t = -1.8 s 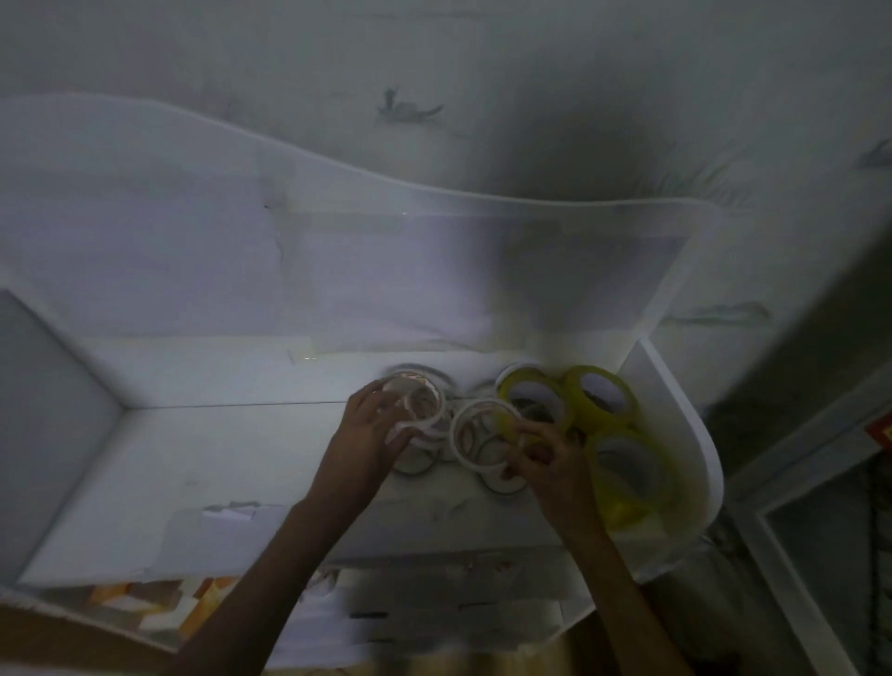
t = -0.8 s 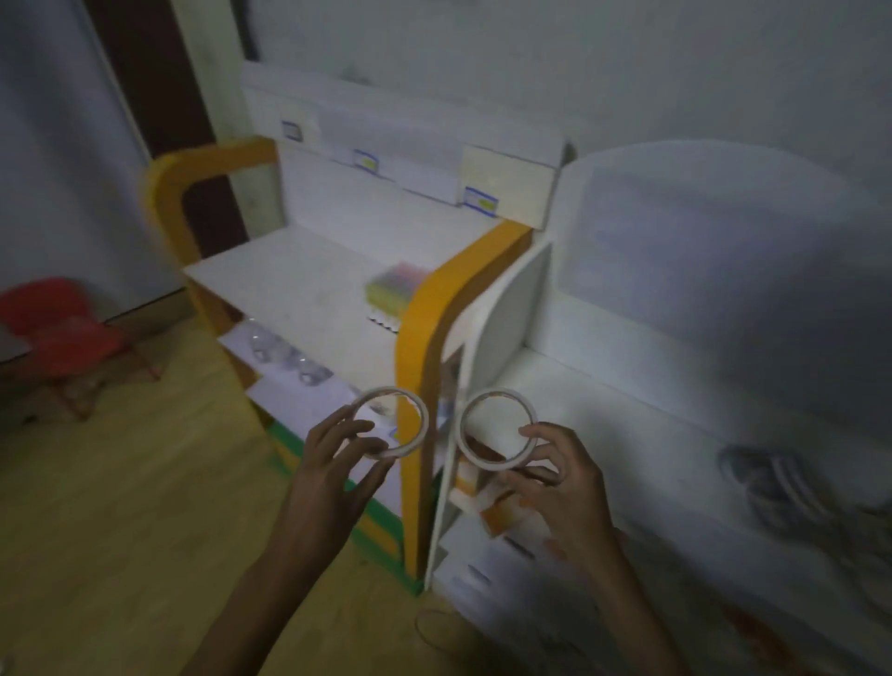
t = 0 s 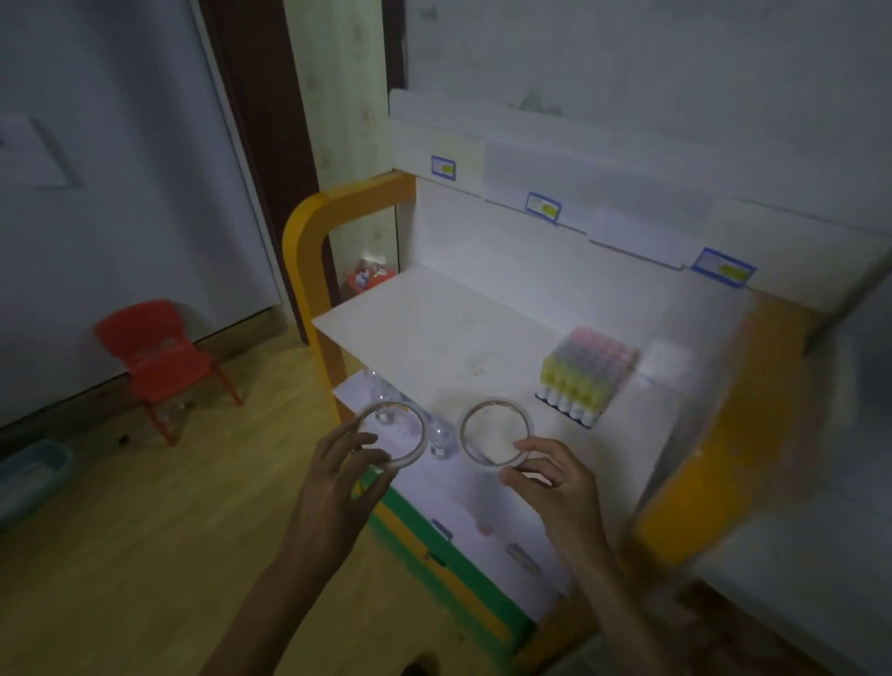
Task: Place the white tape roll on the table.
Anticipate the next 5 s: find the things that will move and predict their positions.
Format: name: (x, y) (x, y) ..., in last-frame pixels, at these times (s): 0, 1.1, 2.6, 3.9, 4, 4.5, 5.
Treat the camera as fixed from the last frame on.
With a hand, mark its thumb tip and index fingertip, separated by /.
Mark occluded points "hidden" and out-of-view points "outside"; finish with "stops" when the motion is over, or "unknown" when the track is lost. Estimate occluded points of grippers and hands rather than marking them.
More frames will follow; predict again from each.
white tape roll: (390, 433) (466, 324) stops
white tape roll: (496, 433) (504, 346) (509, 352) stops
left hand: (392, 468)/(384, 462) (455, 333)/(456, 336) (503, 389)/(534, 371) outside outside outside outside
right hand: (505, 480)/(518, 452) (490, 363)/(504, 353) (534, 417)/(576, 410) outside outside outside outside

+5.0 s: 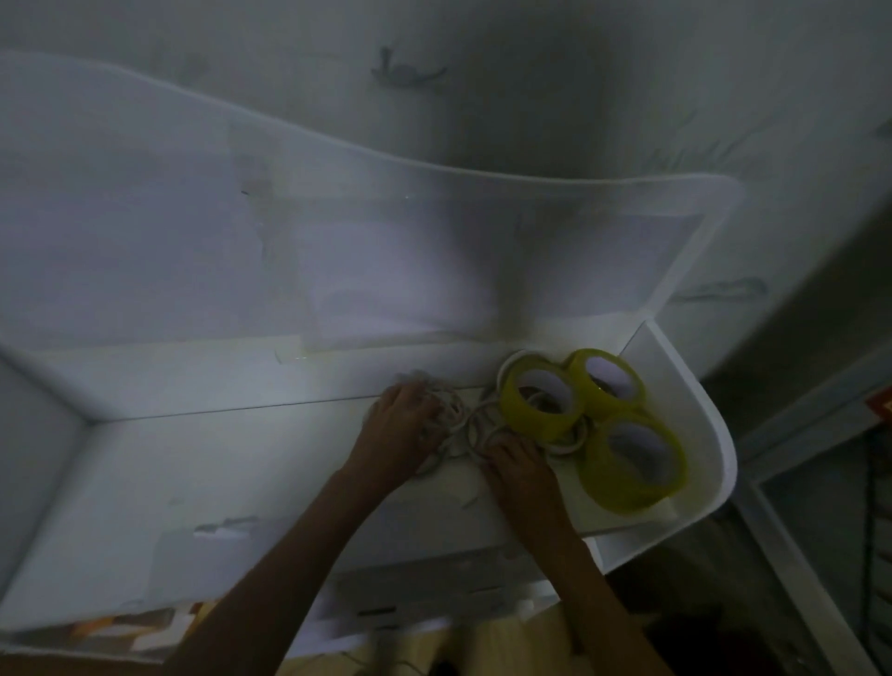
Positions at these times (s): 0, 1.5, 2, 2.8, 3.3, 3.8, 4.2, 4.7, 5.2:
white tape roll: (436, 407) (266, 430) outside outside outside outside outside outside outside
white tape roll: (492, 429) (390, 410) outside outside outside outside outside outside outside
left hand: (446, 431)/(436, 411) (275, 466)/(250, 466) outside outside outside outside outside outside outside
right hand: (488, 457)/(489, 456) (385, 446)/(385, 439) outside outside outside outside outside outside outside

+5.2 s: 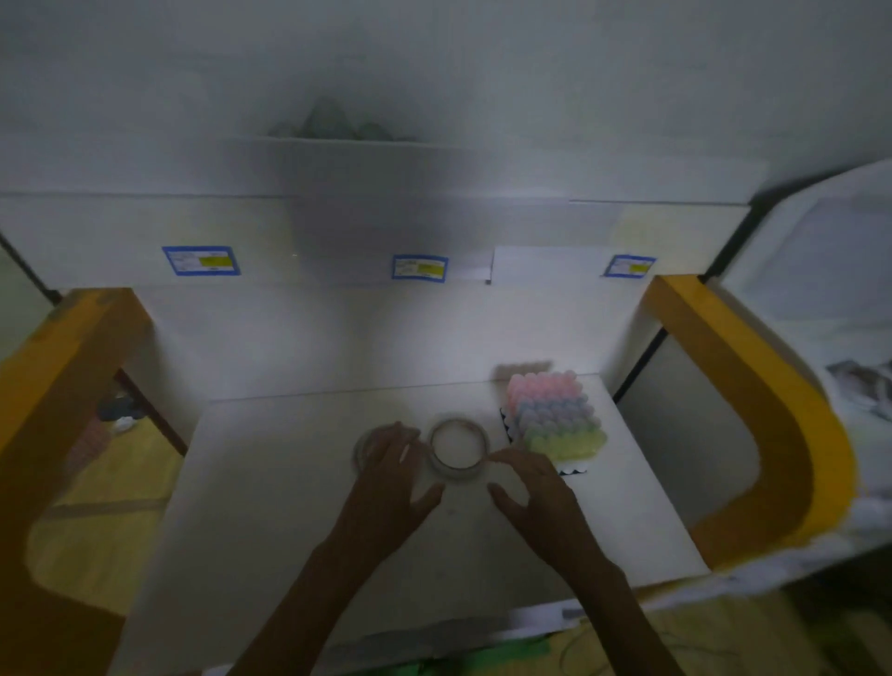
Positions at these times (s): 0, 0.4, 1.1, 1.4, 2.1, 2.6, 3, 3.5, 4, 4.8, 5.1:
white tape roll: hidden hidden outside outside outside outside outside outside (884, 395) outside outside
white tape roll: hidden hidden hidden hidden outside outside outside (888, 398) outside outside outside
left hand: (438, 485)/(425, 452) (623, 531)/(615, 484) outside outside outside outside outside outside outside outside outside
right hand: (490, 488)/(492, 460) (701, 552)/(698, 507) outside outside outside outside outside outside outside outside outside

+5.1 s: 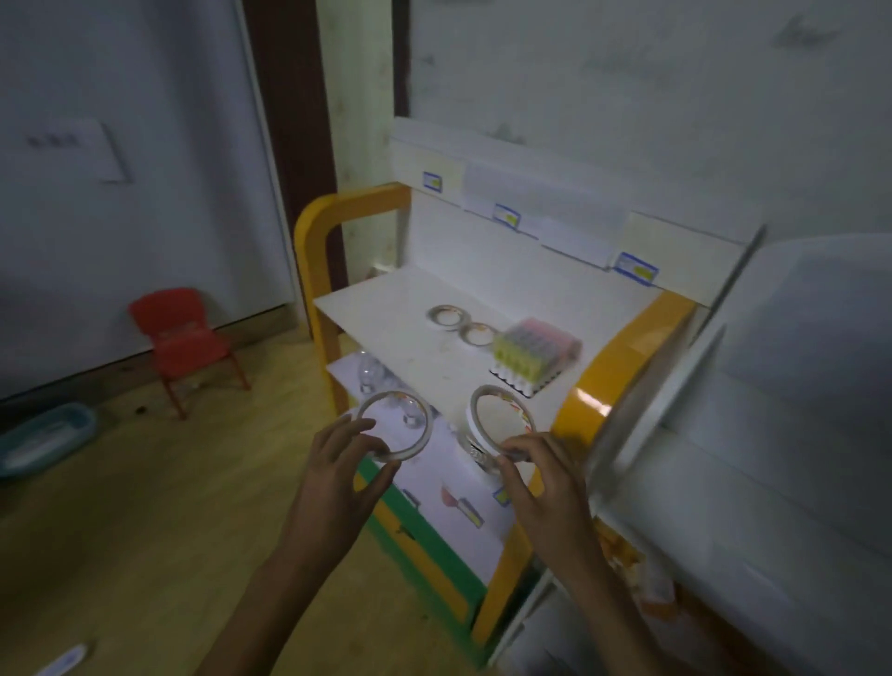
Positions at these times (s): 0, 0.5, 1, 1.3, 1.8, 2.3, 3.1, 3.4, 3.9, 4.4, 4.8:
white tape roll: (392, 425) (376, 336) (422, 304) (444, 306) (448, 318) stops
white tape roll: (502, 424) (447, 344) (469, 321) (481, 329) stops
left hand: (390, 466)/(381, 453) (374, 355)/(367, 350) (416, 316)/(411, 308) (433, 307)/(432, 307) (430, 318)/(431, 321) (441, 313)/(453, 305) (537, 542)/(575, 529) (636, 657)/(681, 646) outside outside outside
right hand: (500, 452)/(496, 451) (444, 363)/(441, 361) (461, 330)/(459, 334) (469, 334)/(469, 339) (463, 338)/(464, 343) (460, 334)/(476, 329) (553, 622)/(601, 623) outside outside outside outside

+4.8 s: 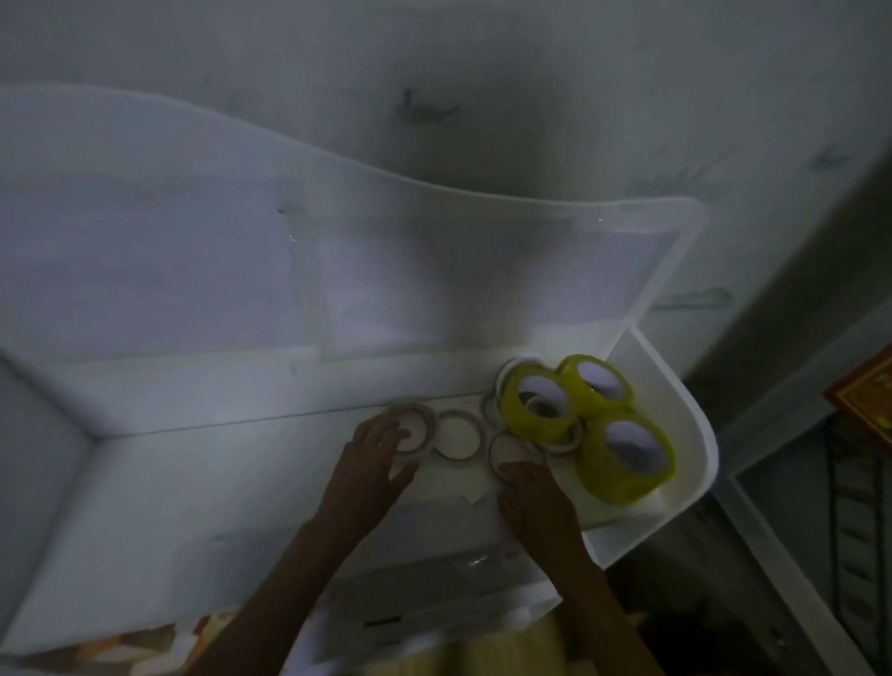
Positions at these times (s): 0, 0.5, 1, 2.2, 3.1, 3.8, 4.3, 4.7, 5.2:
white tape roll: (407, 426) (408, 429) (406, 428) (11, 610) hidden outside outside outside outside
white tape roll: (516, 456) (515, 453) (525, 447) (214, 521) outside outside outside outside outside
left hand: (410, 476)/(404, 442) (416, 456)/(407, 452) (409, 461)/(405, 453) outside unknown
right hand: (505, 489)/(502, 475) (507, 478)/(505, 478) (520, 468)/(515, 464) (226, 561)/(213, 556) outside outside outside outside outside

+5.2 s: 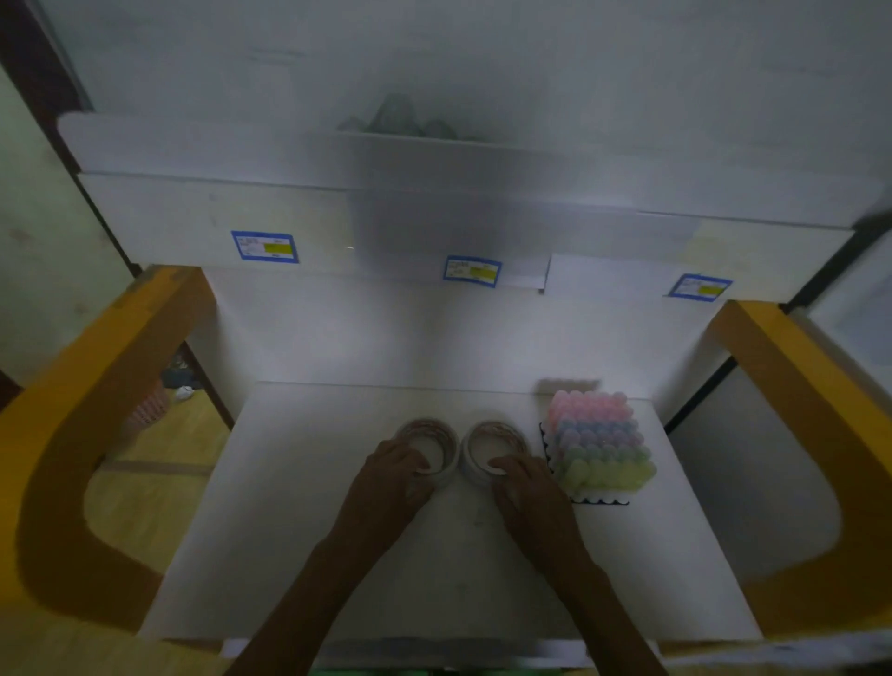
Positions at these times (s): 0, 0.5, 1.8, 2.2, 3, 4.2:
left hand: (430, 487)/(425, 471) (558, 500)/(552, 463) outside outside outside outside
right hand: (500, 488)/(497, 469) (631, 553)/(634, 512) outside outside outside outside

